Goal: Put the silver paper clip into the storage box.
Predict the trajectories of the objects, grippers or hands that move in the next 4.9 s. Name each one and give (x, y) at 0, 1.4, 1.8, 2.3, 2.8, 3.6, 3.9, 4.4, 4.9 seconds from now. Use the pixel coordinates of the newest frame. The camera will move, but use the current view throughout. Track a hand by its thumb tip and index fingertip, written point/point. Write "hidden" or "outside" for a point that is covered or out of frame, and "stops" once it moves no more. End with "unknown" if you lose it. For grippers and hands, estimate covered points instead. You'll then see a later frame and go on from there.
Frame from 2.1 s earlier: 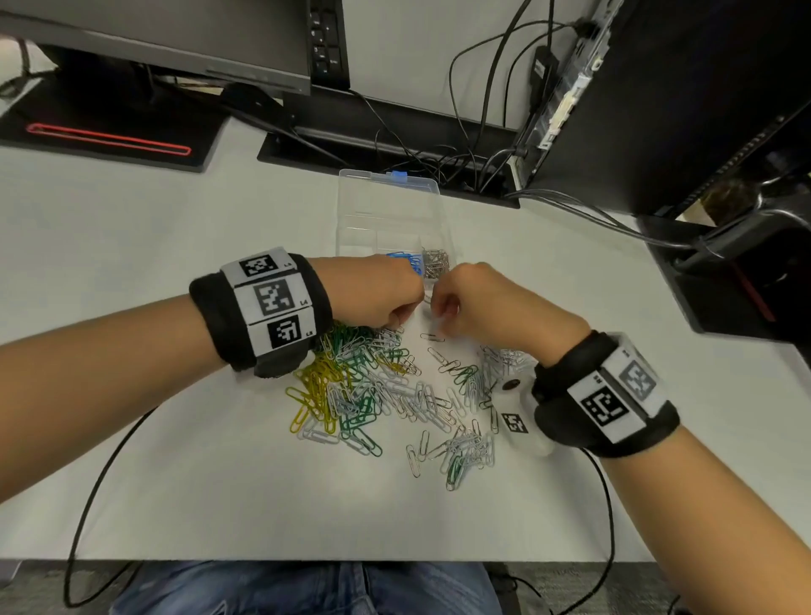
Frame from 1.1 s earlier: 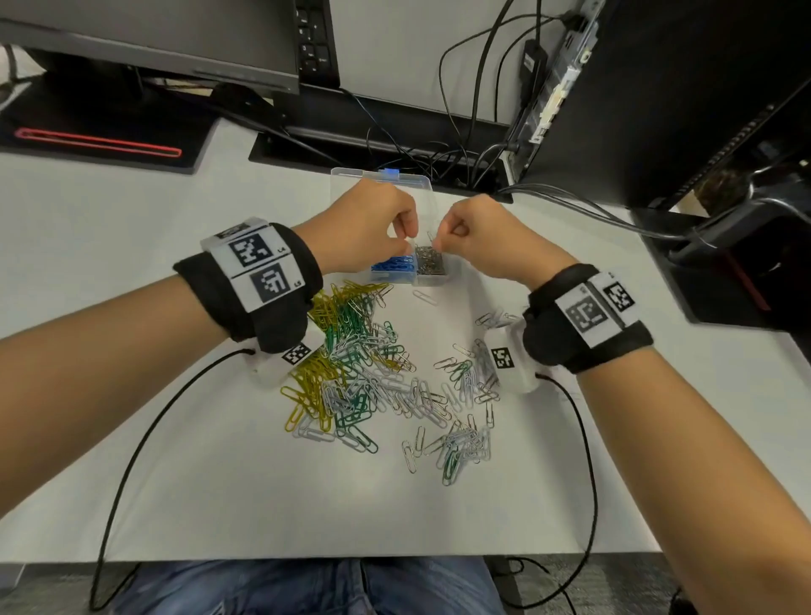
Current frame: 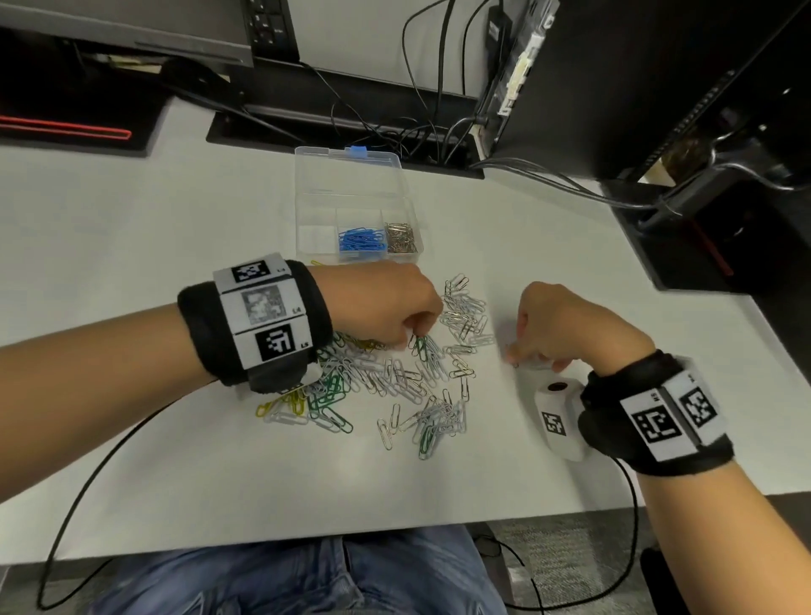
silver paper clip: (413, 340) (416, 322) (402, 312) (399, 311) (408, 246) hidden hidden hidden hidden
left hand: (406, 337)/(421, 331) (414, 319)/(416, 308) (398, 320)/(400, 305) (395, 290)/(395, 304) (400, 218)/(400, 232) (410, 316)/(418, 310) (408, 304)/(414, 309) (412, 335)/(421, 349) (383, 310)/(387, 318)
right hand: (514, 362)/(527, 348) (444, 239)/(443, 246) (453, 270)/(442, 255) (469, 294)/(451, 290) (432, 289)/(435, 286) (441, 338)/(442, 305) (464, 312)/(458, 297) (479, 327)/(467, 323) (476, 297)/(470, 303)

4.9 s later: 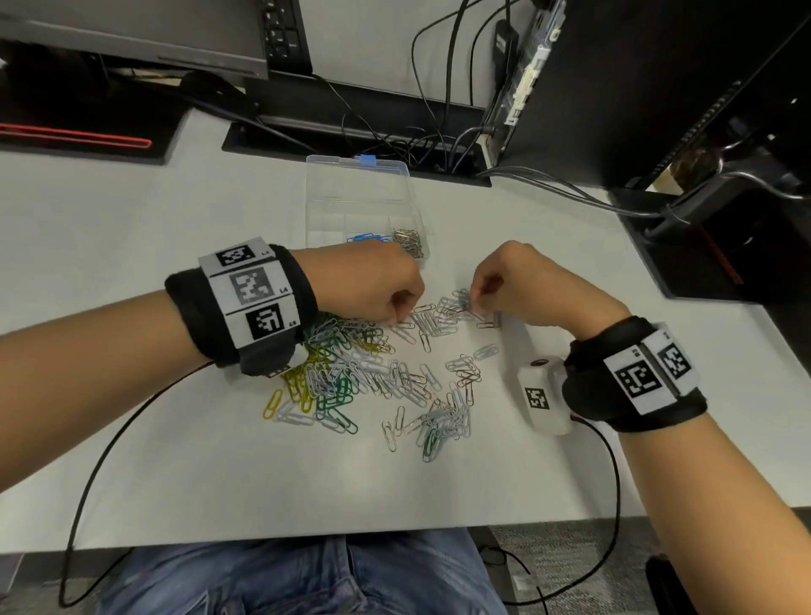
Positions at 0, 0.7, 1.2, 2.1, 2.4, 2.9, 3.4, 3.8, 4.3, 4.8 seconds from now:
silver paper clip: hidden (416, 343) (413, 338) (418, 246) hidden hidden hidden hidden hidden hidden
silver paper clip: hidden hidden hidden hidden hidden hidden (437, 294) (428, 288) (406, 237) hidden
silver paper clip: hidden hidden hidden hidden hidden (490, 331) (488, 331) (481, 334) (418, 229) hidden
left hand: (389, 313)/(393, 321) (408, 327)/(417, 334) (411, 322)/(410, 330) (410, 229)/(415, 236) (413, 299)/(414, 296) (423, 283)/(421, 299) (422, 275)/(437, 287) (415, 267)/(416, 284) (400, 223)/(408, 230) (404, 275)/(410, 286)
right hand: (481, 302)/(475, 308) (467, 282)/(453, 282) (462, 310)/(461, 302) (463, 245)/(449, 251) (460, 260)/(449, 268) (475, 317)/(472, 315) (509, 326)/(491, 329) (490, 314)/(491, 325) (422, 228)/(424, 228) (464, 318)/(448, 321)

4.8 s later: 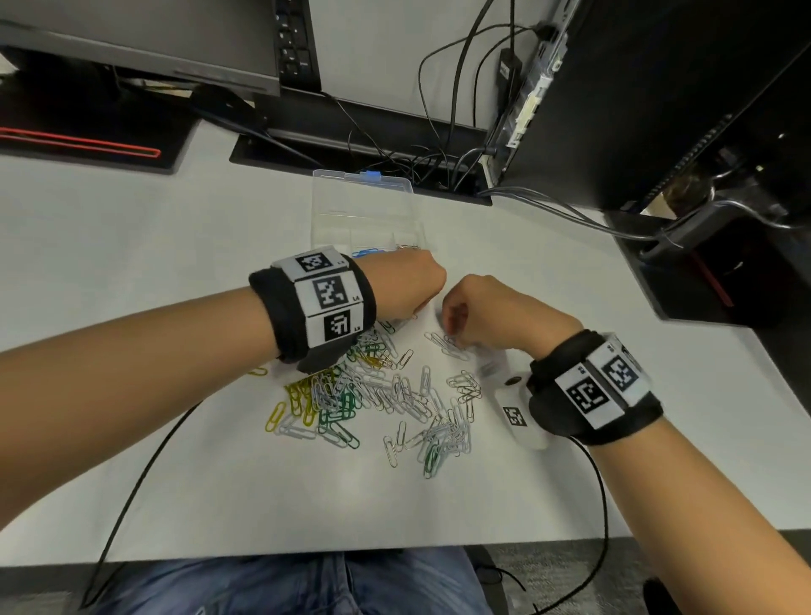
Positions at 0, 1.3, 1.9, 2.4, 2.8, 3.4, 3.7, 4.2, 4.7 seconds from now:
silver paper clip: hidden hidden hidden hidden (429, 399) (396, 239) (416, 260) hidden hidden
silver paper clip: hidden hidden (474, 381) (479, 370) (483, 361) (429, 236) hidden hidden hidden
left hand: (407, 290)/(412, 301) (397, 330)/(403, 327) (401, 361)/(410, 331) (430, 393)/(440, 372) (423, 388)/(424, 391) (404, 256)/(406, 251) (426, 258)/(417, 247) (441, 352)/(450, 354) (418, 347)/(424, 362)
right hand: (465, 335)/(449, 337) (455, 322)/(441, 316) (472, 359)/(471, 344) (475, 358)/(481, 364) (495, 345)/(489, 353) (426, 240)/(432, 236) (465, 304)/(451, 305) (468, 321)/(467, 327) (469, 361)/(456, 355)

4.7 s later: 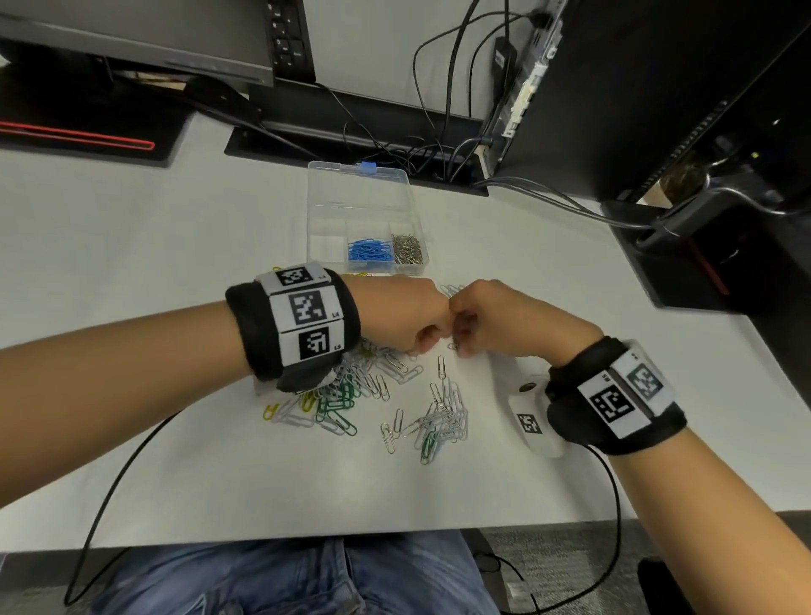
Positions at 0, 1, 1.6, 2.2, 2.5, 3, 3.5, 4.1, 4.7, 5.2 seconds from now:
pile of mixed paper clips: (367, 374) (367, 374) (367, 374) (342, 372) (347, 359) (354, 357) (363, 357) (361, 367) (354, 356) (354, 356)
silver paper clip: (424, 347) (422, 245) hidden hidden hidden hidden hidden hidden hidden hidden
silver paper clip: (454, 346) (476, 341) (464, 337) hidden hidden hidden hidden hidden hidden hidden
left hand: (415, 336)/(421, 350) (425, 235)/(417, 239) (388, 237)/(391, 227) (374, 377)/(420, 339) (392, 460)/(457, 439) (381, 446)/(440, 407) (407, 437)/(440, 321) (381, 376)/(413, 354) (389, 391)/(400, 372) (380, 377)/(380, 375)
right hand: (466, 350)/(452, 344) (485, 341)/(478, 343) (481, 334)/(481, 341) (455, 287)/(458, 255) (548, 391)/(558, 369) (479, 328)/(479, 283) (466, 435)/(462, 301) (437, 376)/(414, 367) (443, 360)/(424, 356) (429, 371)/(421, 383)

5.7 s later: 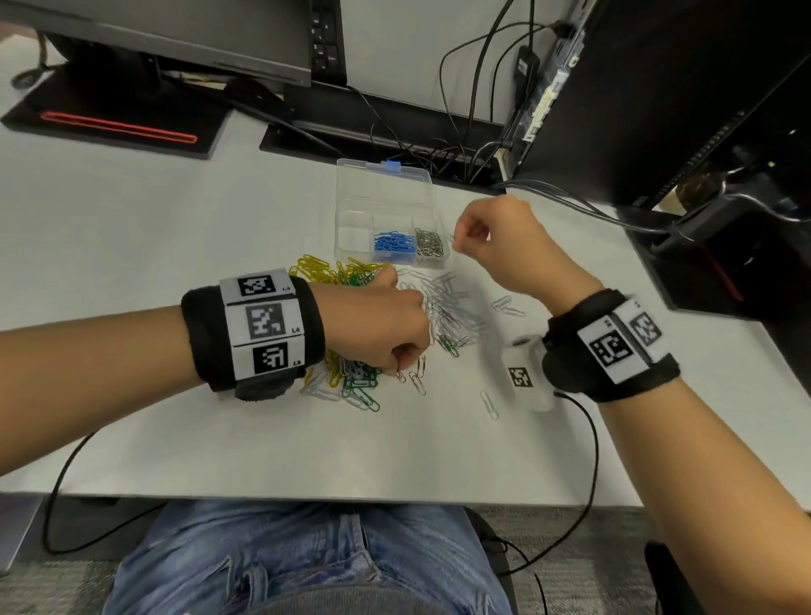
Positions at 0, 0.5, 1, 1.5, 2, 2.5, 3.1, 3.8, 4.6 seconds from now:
pile of mixed paper clips: (385, 334) (385, 334) (385, 334) (385, 334) (385, 334) (385, 334) (385, 334) (367, 330) (370, 325)
silver paper clip: (400, 374) (398, 372) (430, 253) (440, 245) hidden hidden hidden hidden hidden
silver paper clip: hidden hidden hidden hidden (445, 317) (439, 302) (428, 234) hidden hidden
left hand: (404, 360)/(402, 361) (401, 351)/(398, 364) (431, 246)/(432, 251) (440, 237)/(441, 236) (444, 301)/(445, 305) (433, 286)/(439, 299) (428, 229)/(425, 222) (367, 319)/(401, 298) (404, 363)/(410, 362)
right hand: (463, 238)/(456, 247) (461, 300)/(450, 295) (472, 347)/(464, 340) (491, 318)/(481, 322) (464, 337)/(472, 325) (490, 317)/(489, 325) (465, 318)/(465, 321) (419, 269)/(415, 258) (435, 356)/(433, 364)

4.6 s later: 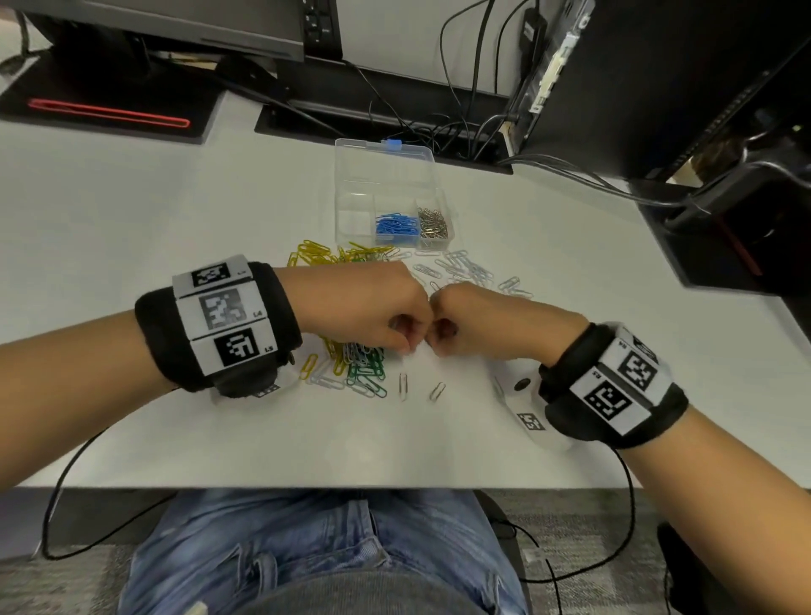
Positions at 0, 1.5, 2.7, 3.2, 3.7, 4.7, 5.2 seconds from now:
silver paper clip: (437, 392) (444, 414) (432, 230) hidden hidden hidden hidden
silver paper clip: hidden hidden hidden hidden hidden (433, 283) (428, 251)
left hand: (410, 349)/(415, 347) (429, 391)/(434, 401) (431, 254)/(430, 237) (395, 307)/(423, 284) (435, 280)/(436, 275) (425, 270)/(428, 277) (425, 252)/(428, 242)
right hand: (441, 341)/(440, 349) (467, 318)/(461, 324) (468, 319)/(457, 321) (488, 304)/(468, 304) (481, 307)/(477, 309) (484, 303)/(479, 303) (481, 260)/(472, 273)

